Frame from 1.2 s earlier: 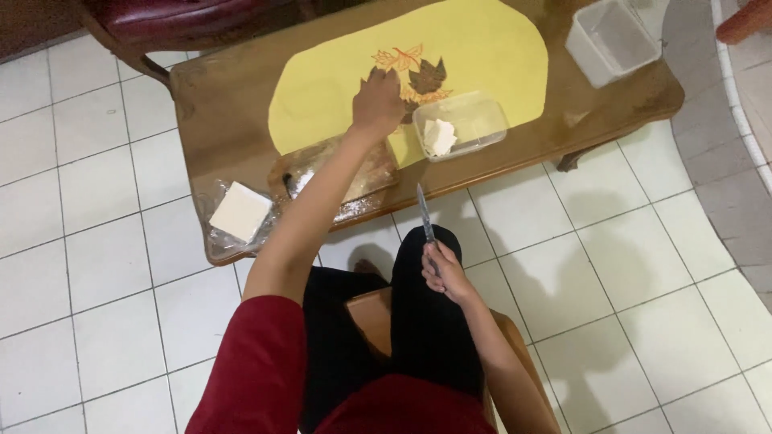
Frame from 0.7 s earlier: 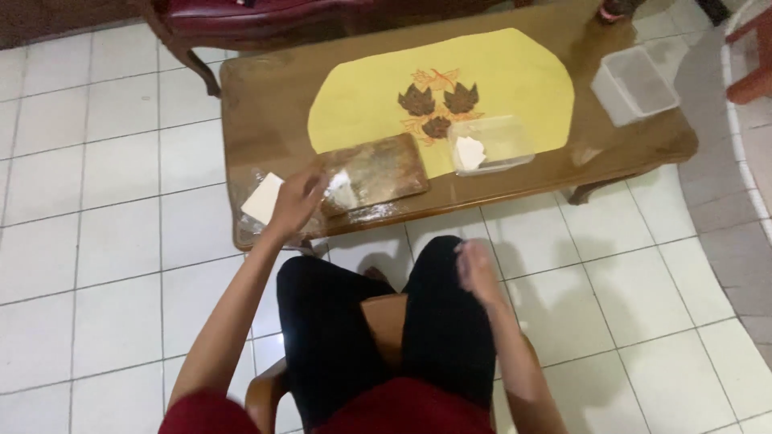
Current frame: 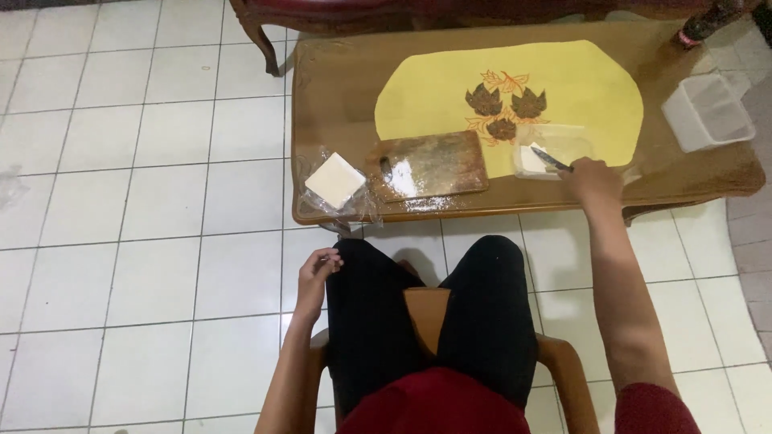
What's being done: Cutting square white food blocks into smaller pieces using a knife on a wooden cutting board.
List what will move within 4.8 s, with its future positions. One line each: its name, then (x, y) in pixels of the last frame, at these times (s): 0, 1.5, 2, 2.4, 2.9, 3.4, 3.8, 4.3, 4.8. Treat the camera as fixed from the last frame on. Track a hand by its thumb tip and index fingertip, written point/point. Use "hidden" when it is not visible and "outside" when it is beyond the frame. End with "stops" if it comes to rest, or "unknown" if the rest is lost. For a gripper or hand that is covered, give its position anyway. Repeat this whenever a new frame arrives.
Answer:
knife with dark handle: (557, 163) (489, 234) (490, 235) (491, 235) (493, 238) (491, 236) (487, 236) (423, 197) (427, 202)
square white food slice: (335, 180) (350, 187) (349, 186) (348, 157) (407, 149) (411, 164) (400, 165) (402, 167) (386, 166)
left hand: (333, 261)/(338, 252) (339, 196)/(321, 180) (328, 185)/(327, 174) (340, 146)/(334, 138) (391, 142)/(393, 137) (394, 164)/(408, 152) (393, 175)/(393, 157) (397, 164)/(409, 157) (376, 165)/(389, 157)
right hand: (563, 173)/(574, 176) (494, 256)/(483, 258) (495, 256)/(483, 258) (497, 257)/(484, 259) (497, 258)/(484, 259) (496, 258)/(484, 258) (493, 256)/(480, 257) (435, 220)/(432, 220) (436, 216)/(433, 221)

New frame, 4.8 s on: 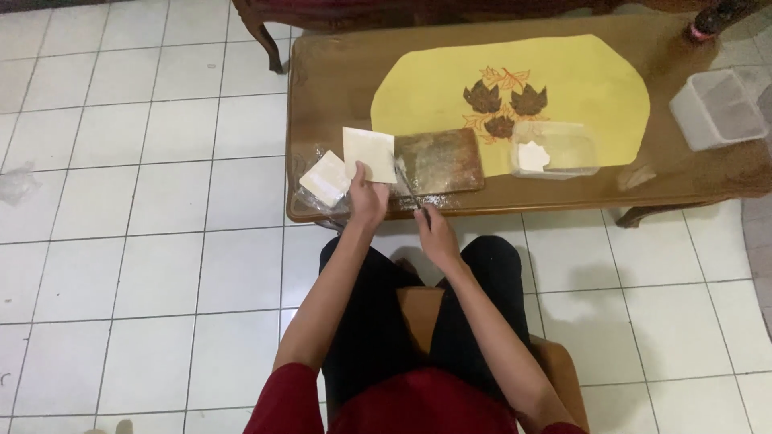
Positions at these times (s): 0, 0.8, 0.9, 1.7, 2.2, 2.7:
knife with dark handle: (413, 192) (398, 186) (398, 186) (393, 189) (393, 186) (408, 188)
right hand: (421, 207)/(419, 211) (408, 208)/(408, 211) (408, 209)/(408, 211) (405, 209)/(401, 215) (406, 206)/(404, 212) (414, 205)/(411, 207)

